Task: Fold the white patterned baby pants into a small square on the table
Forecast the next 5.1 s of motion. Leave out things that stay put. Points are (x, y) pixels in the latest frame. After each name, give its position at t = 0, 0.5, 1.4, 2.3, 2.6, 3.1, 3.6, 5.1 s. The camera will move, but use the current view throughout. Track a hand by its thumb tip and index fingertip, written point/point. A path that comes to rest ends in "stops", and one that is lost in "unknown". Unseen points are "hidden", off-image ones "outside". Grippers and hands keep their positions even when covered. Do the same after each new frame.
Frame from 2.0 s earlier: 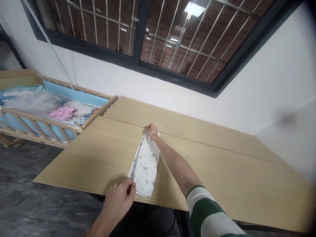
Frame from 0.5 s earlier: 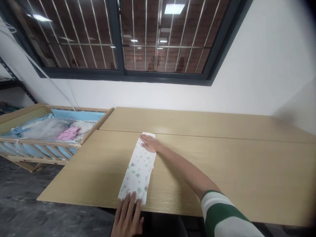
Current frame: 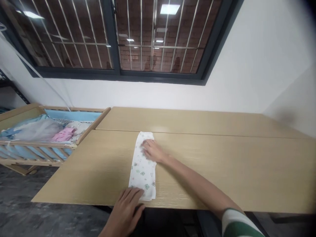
white patterned baby pants: (143, 168) (145, 174) (148, 154) (145, 154) (145, 153) (146, 147) (145, 144) (146, 144)
left hand: (140, 202)/(145, 192) (132, 205)/(141, 205) (142, 150)/(143, 145) (140, 171)/(141, 164) (134, 166)/(139, 165) (139, 151)/(139, 148) (138, 143)/(138, 136) (146, 151)/(146, 141)
right hand: (144, 150)/(141, 147) (154, 207)/(145, 206) (148, 140)/(147, 137) (142, 148)/(138, 141) (149, 159)/(148, 152) (153, 147)/(151, 147) (152, 140)/(153, 141) (148, 146)/(150, 138)

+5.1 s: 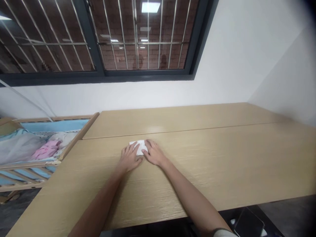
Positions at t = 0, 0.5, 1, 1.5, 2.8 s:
white patterned baby pants: (140, 147) (144, 147) (143, 155) (138, 154) (142, 154)
left hand: (141, 156)/(140, 144) (136, 148)/(138, 144) (139, 153)/(137, 147) (156, 176)/(157, 162) (132, 149)/(131, 153)
right hand: (142, 150)/(144, 140) (147, 150)/(146, 144) (150, 142)/(155, 137) (141, 152)/(136, 146) (149, 141)/(148, 143)

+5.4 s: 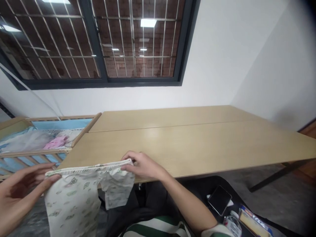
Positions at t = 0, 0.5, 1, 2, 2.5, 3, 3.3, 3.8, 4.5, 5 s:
white patterned baby pants: (89, 192) (135, 155) (140, 155) (136, 152) (130, 158) (127, 150) (128, 158) (129, 156) (130, 147) (134, 147)
right hand: (121, 168)/(121, 164) (147, 129)/(147, 129) (150, 131)/(150, 130) (141, 125)/(142, 122) (127, 130)/(127, 128) (111, 169)/(103, 160) (121, 155)/(116, 148) (128, 139)/(126, 135) (138, 152)/(134, 152) (137, 136)/(137, 133)

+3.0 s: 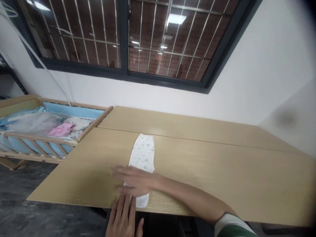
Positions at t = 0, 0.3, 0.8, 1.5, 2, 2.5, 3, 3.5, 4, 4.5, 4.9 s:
white patterned baby pants: (141, 165) (140, 173) (141, 169) (147, 164) (147, 159) (144, 158) (145, 157) (148, 158) (149, 153) (147, 154) (150, 152)
left hand: (138, 214)/(137, 195) (138, 216)/(138, 196) (134, 210)/(139, 195) (137, 172)/(140, 168) (143, 151)/(142, 145) (148, 180)/(143, 170) (136, 169)/(138, 169) (143, 161)/(140, 154) (140, 152)/(139, 145) (142, 159)/(137, 148) (148, 162)/(146, 148)
right hand: (120, 189)/(111, 172) (131, 167)/(126, 156) (141, 146)/(138, 140) (158, 175)/(152, 173) (152, 146)/(152, 141) (142, 158)/(137, 150) (151, 163)/(148, 154) (156, 158)/(155, 159) (155, 152)/(157, 147) (154, 159)/(153, 148) (154, 163)/(153, 148)

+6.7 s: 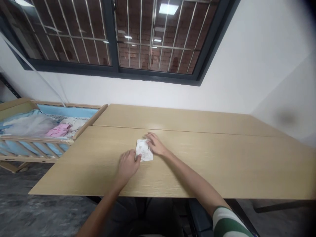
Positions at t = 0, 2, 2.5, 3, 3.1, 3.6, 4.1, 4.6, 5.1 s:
white patterned baby pants: (144, 150) outside (141, 166) (146, 160) (146, 161) (146, 161) (146, 160) (136, 164) (134, 157)
right hand: (147, 140)/(145, 135) (122, 205)/(113, 201) (161, 139)/(162, 137) (156, 132)/(157, 132) (158, 133)/(159, 132) (160, 135)/(160, 135) (160, 134)/(160, 131) (134, 127)/(136, 124) (110, 178)/(101, 164)

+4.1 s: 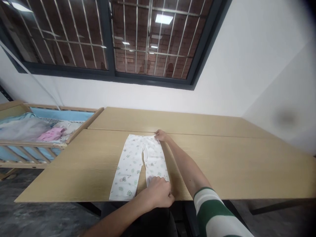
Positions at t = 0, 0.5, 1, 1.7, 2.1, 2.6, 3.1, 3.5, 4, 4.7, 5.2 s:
white patterned baby pants: (141, 163) (131, 167) (128, 161) (128, 166) (128, 164) (134, 163) (137, 156) (136, 154) (137, 155) (140, 153) (140, 149)
left hand: (169, 196)/(165, 197) (123, 189)/(124, 199) (126, 211)/(124, 191) (122, 207)/(124, 189) (109, 198)/(119, 192) (121, 179)/(124, 177) (132, 147)/(130, 141) (140, 178)/(134, 168) (128, 170)/(131, 168) (133, 156)/(132, 153) (141, 153)/(138, 143)
right hand: (155, 137)/(155, 134) (129, 131)/(131, 127) (102, 182)/(93, 168) (127, 141)/(124, 135) (129, 200)/(125, 184) (143, 176)/(141, 175) (142, 142)/(143, 135) (131, 165)/(124, 158) (138, 149)/(135, 142) (148, 151)/(147, 151) (142, 155)/(140, 144)

